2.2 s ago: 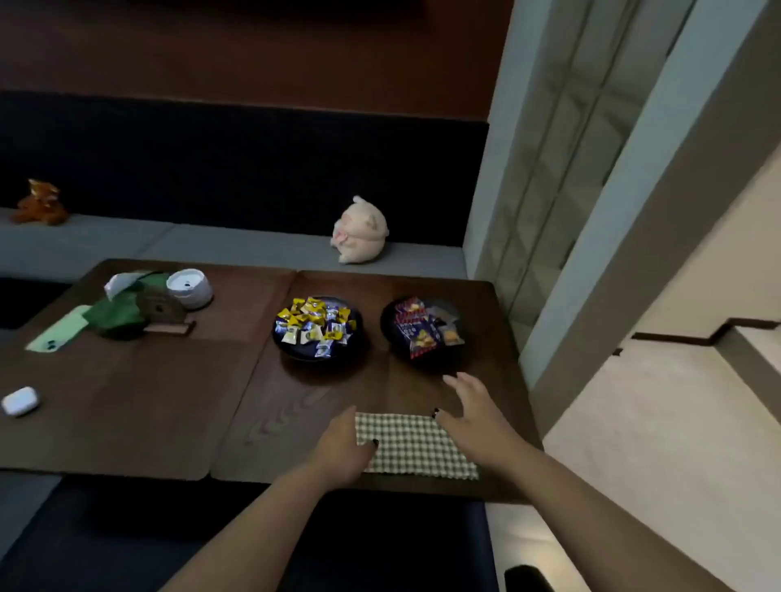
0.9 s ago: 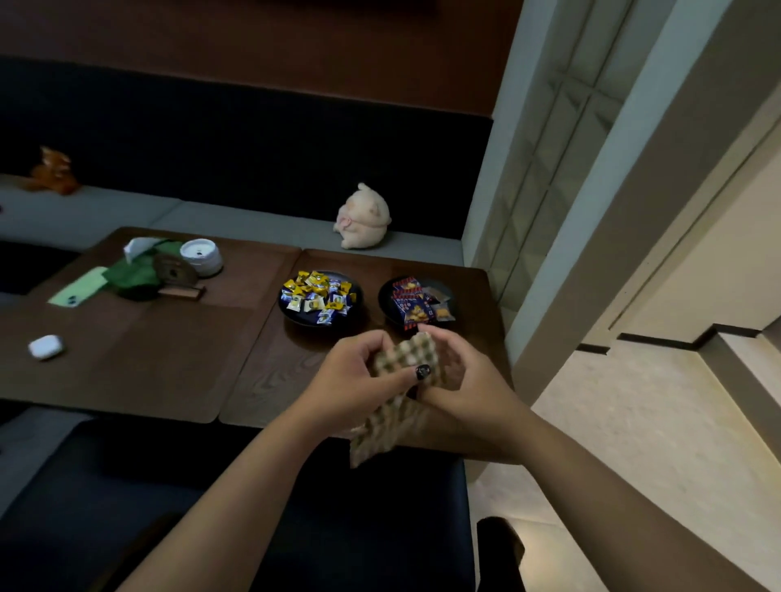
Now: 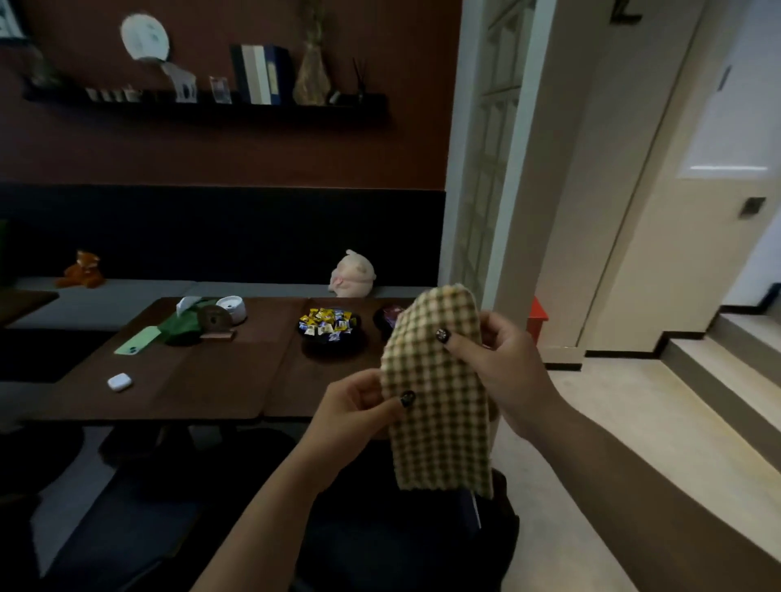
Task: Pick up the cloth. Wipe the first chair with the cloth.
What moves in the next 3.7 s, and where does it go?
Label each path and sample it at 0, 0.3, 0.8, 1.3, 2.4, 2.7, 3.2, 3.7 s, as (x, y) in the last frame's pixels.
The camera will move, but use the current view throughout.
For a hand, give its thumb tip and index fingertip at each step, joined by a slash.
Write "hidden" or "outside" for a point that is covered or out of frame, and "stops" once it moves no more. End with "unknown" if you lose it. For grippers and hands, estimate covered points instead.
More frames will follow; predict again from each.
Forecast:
green and white checkered cloth: (439, 391) (452, 459) (442, 507) (552, 515) (551, 461) (501, 493) (494, 471) (492, 479)
left hand: (408, 403)/(410, 385) (415, 459)/(429, 437) (446, 433)/(459, 375) (475, 434)/(508, 432) (475, 457)/(483, 446) (464, 476)/(475, 474) (442, 492)/(464, 495) (431, 495)/(448, 493)
right hand: (442, 329)/(446, 320) (459, 384)/(462, 352) (530, 460)/(527, 419) (654, 421)/(581, 448) (554, 450)/(549, 435) (495, 503)/(491, 476) (476, 505)/(471, 503) (478, 514)/(477, 515)

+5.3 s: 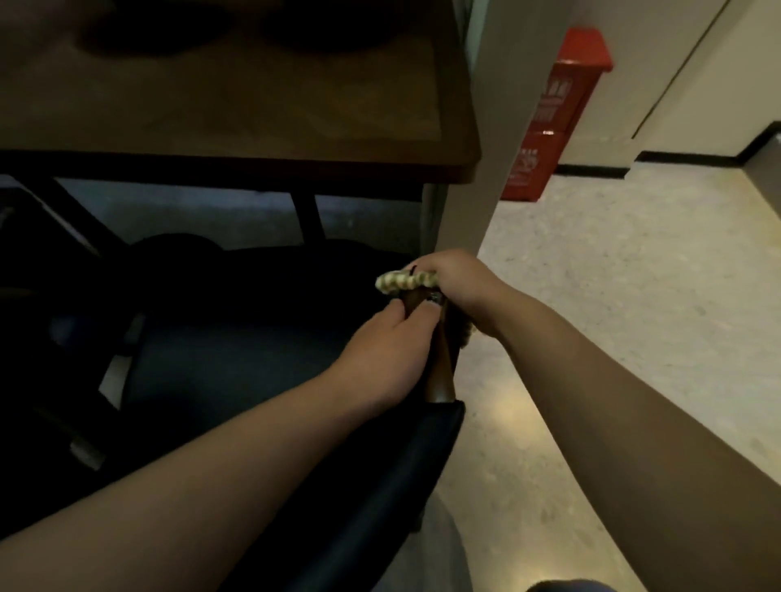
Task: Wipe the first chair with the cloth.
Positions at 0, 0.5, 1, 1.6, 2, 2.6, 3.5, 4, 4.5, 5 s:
green and white checkered cloth: (411, 282) (439, 301) (469, 322) (458, 288) (439, 406) (419, 380) (434, 430) (437, 374) (438, 369) (458, 344)
right hand: (416, 270)/(396, 285) (452, 289)/(429, 287) (455, 341)/(454, 293) (451, 317)/(442, 276) (435, 420)/(433, 382) (434, 344)/(402, 366) (434, 439)/(429, 409) (439, 384)/(450, 342) (440, 376)/(454, 337) (460, 333)/(443, 324)

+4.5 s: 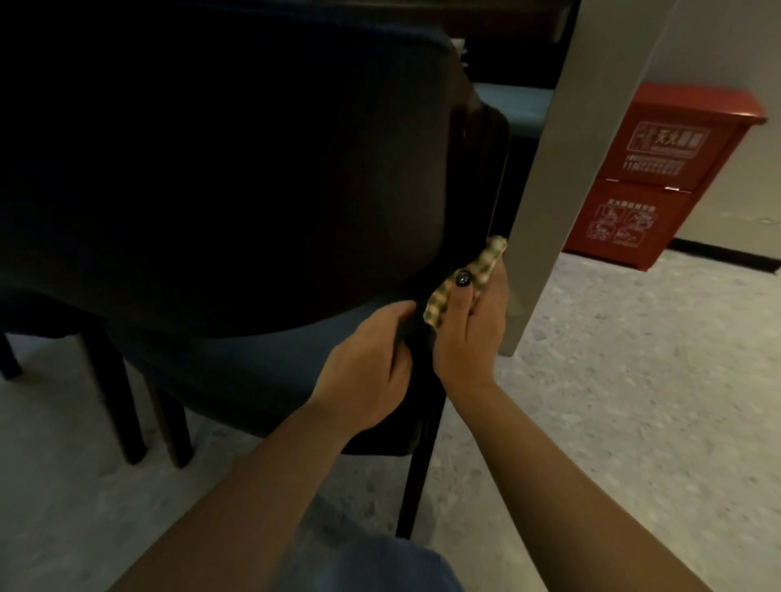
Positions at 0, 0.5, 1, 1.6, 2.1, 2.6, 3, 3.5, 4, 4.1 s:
green and white checkered cloth: (465, 278) (495, 238) (411, 91) (410, 75) outside (453, 60) (322, 44) outside outside outside
left hand: (407, 342)/(414, 301) (401, 366)/(411, 279) (229, 275)/(376, 147) outside/(28, 99) outside/(54, 122) outside/(56, 111) outside/(56, 126) outside outside/(37, 59) (7, 59)/(61, 71)
right hand: (465, 278)/(495, 248) (498, 210)/(484, 224) (429, 50)/(394, 66) (387, 58)/(421, 82) (371, 2)/outside (421, 61)/(498, 55) (278, 19)/(325, 93) outside/(144, 42) outside outside

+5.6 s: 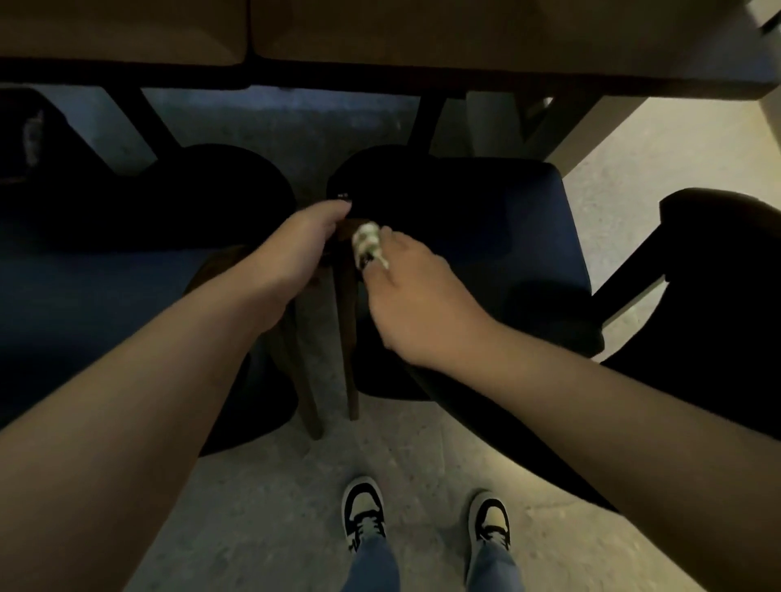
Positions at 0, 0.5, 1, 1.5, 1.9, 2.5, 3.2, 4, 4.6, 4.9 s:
green and white checkered cloth: (369, 245) (412, 269) (409, 259) (420, 308) (479, 339) (442, 338) (574, 400) (623, 417) (768, 369) (760, 269)
left hand: (346, 203)/(364, 222) (383, 233)/(382, 229) (395, 258)/(340, 223) (400, 250)/(333, 230) (398, 252)/(333, 232) (399, 252)/(334, 231) (394, 244)/(334, 234) (574, 343)/(526, 341) (550, 346)/(525, 353) (550, 344)/(525, 354)
right hand: (367, 253)/(369, 237) (398, 255)/(401, 282) (409, 267)/(397, 287) (408, 312)/(412, 341) (486, 353)/(470, 373) (451, 336)/(455, 362) (536, 445)/(499, 383) (576, 436)/(542, 417) (765, 403)/(724, 398) (747, 304)/(727, 314)

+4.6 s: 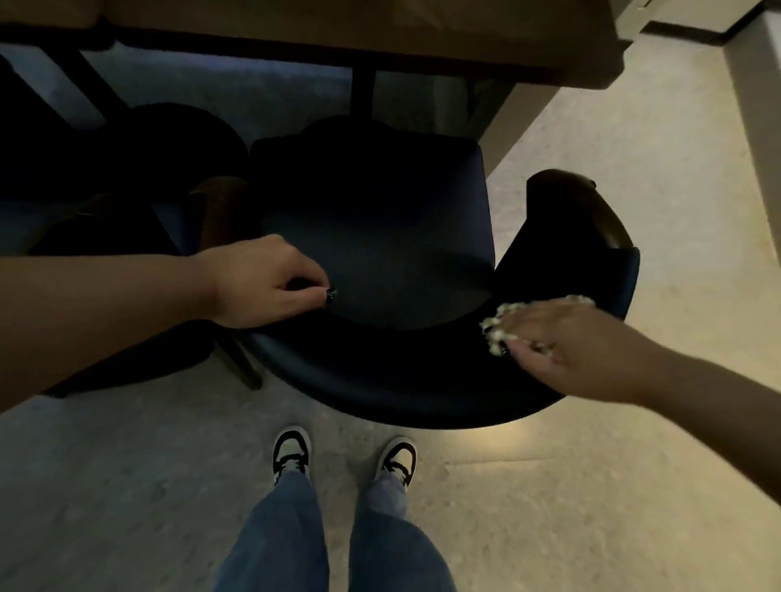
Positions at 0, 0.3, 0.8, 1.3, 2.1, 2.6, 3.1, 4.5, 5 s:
green and white checkered cloth: (519, 320) (562, 242) (539, 225) (484, 286) (403, 304) (314, 325) hidden (376, 362) (325, 295)
left hand: (334, 289)/(333, 298) (329, 286)/(330, 298) (332, 277)/(327, 298) (328, 282)/(329, 301) (320, 279)/(300, 295) (318, 260)/(320, 264) (316, 281)/(322, 265) (317, 266)/(323, 264) (309, 252)/(317, 246)
right hand: (504, 345)/(493, 344) (545, 271)/(541, 282) (499, 267)/(513, 264) (468, 295)/(489, 278) (314, 297)/(311, 306) (323, 338)/(301, 336) (314, 291)/(319, 315) (364, 395)/(328, 349) (318, 294)/(324, 303)

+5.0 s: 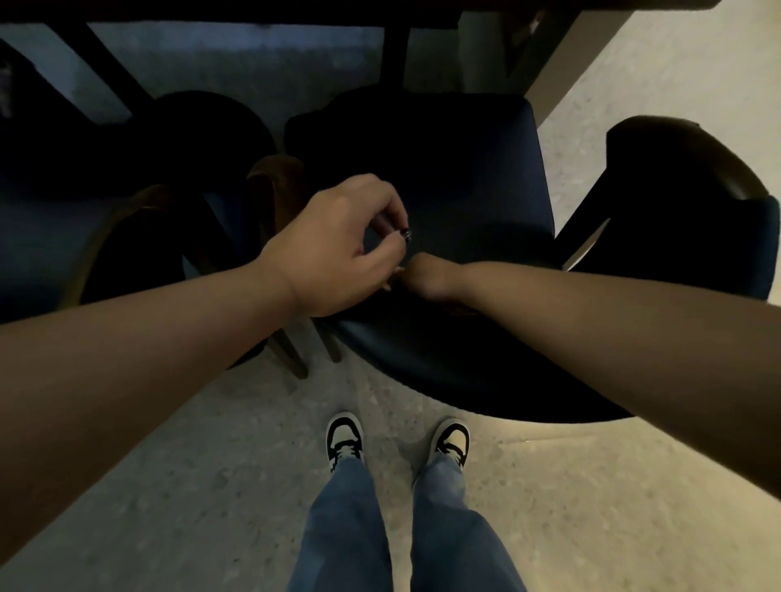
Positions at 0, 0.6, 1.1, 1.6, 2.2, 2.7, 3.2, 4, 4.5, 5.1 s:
green and white checkered cloth: (393, 278) (488, 331) (522, 326) (504, 327) (584, 244) (481, 298) (540, 289) (464, 314) (461, 312) (447, 295)
left hand: (406, 229)/(410, 222) (407, 241)/(415, 183) (465, 279)/(461, 233) (460, 296)/(449, 269) (461, 296)/(444, 281) (462, 297)/(438, 287) (452, 289)/(431, 292) (448, 283)/(432, 286) stops
right hand: (387, 277)/(392, 286) (493, 349)/(483, 352) (531, 321)/(549, 339) (501, 318)/(543, 352) (582, 245)/(597, 240) (482, 292)/(496, 298) (548, 289)/(530, 292) (462, 308)/(459, 302) (465, 305)/(437, 301) (445, 291)/(429, 302)

